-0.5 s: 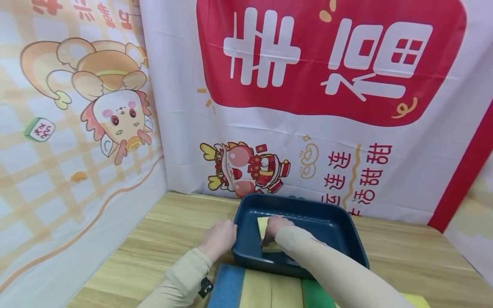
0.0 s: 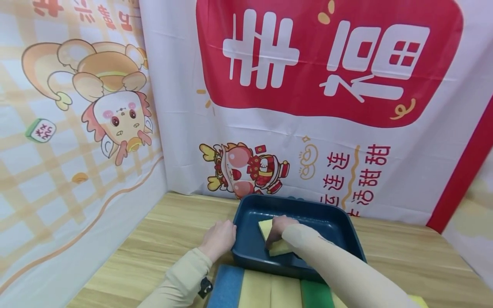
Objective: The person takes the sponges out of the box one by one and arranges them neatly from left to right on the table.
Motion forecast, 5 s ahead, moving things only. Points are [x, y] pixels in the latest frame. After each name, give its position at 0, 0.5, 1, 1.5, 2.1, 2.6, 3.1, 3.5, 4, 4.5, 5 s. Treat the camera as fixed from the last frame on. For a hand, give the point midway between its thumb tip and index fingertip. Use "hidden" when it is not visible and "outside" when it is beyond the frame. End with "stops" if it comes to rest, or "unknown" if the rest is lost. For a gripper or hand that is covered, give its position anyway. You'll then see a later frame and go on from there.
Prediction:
yellow sponge: [276, 237] [283, 239] [286, 239] [294, 233] [300, 231] [308, 232] [312, 231] [317, 233] [328, 242] [338, 246] [353, 250]
right hand: [266, 237] [274, 240] [277, 238] [285, 233] [292, 232] [303, 236] [309, 237] [314, 242] [325, 252] [335, 255] [349, 258]

